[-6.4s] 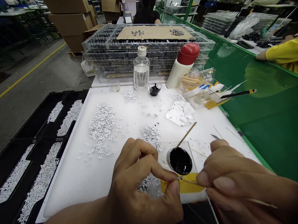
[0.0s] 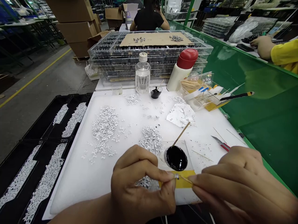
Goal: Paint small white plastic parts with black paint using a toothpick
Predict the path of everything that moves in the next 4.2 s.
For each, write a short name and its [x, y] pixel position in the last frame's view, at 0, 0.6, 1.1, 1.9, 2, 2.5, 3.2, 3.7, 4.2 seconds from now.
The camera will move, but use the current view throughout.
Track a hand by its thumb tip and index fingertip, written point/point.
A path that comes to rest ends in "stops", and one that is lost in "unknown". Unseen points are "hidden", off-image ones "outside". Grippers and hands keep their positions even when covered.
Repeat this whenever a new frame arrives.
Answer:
wooden toothpick: [189, 181] [186, 178] [184, 176] [178, 177] [178, 177] [179, 181] [179, 179] [178, 178] [176, 177]

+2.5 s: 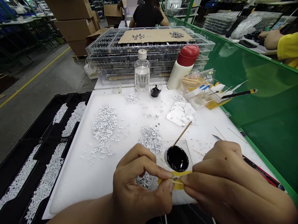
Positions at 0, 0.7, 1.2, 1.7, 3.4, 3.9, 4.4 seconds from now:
small white plastic part: [176, 178] [175, 177] [175, 178] [175, 177] [113, 149] hidden hidden
left hand: [161, 173]/[166, 181] [161, 171]/[167, 180] [161, 172]/[164, 181] [160, 170]/[159, 183] [116, 143]/[111, 142] [132, 156]/[130, 146] [135, 145]/[132, 144]
right hand: [184, 175]/[174, 172] [188, 176]/[174, 174] [192, 180]/[176, 177] [191, 182]/[179, 182] unknown

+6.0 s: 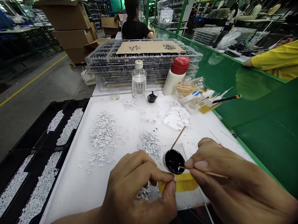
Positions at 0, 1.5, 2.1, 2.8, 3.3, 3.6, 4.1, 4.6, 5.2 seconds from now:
wooden toothpick: [204, 172] [208, 194] [206, 192] [206, 192] [205, 180] [204, 174] [211, 182] [209, 191] [210, 191]
right hand: [186, 168]/[188, 169] [182, 194]/[192, 188] outside/[191, 183] [170, 219]/[197, 183] unknown

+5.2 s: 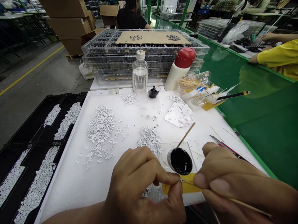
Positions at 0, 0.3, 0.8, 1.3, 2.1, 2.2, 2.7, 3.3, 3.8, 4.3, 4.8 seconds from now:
wooden toothpick: [224, 198] [224, 198] [223, 197] [223, 180] [233, 197] [230, 196] [227, 188] [224, 198] stops
right hand: [194, 188]/[196, 186] [194, 194]/[198, 189] [172, 223]/[200, 189] [193, 175]/[200, 173] [198, 192]/[218, 186] [199, 195]/[218, 189] [194, 192]/[210, 181] [191, 204]/[215, 188] [191, 202]/[210, 190] [189, 221]/[213, 186] [188, 218]/[215, 192]

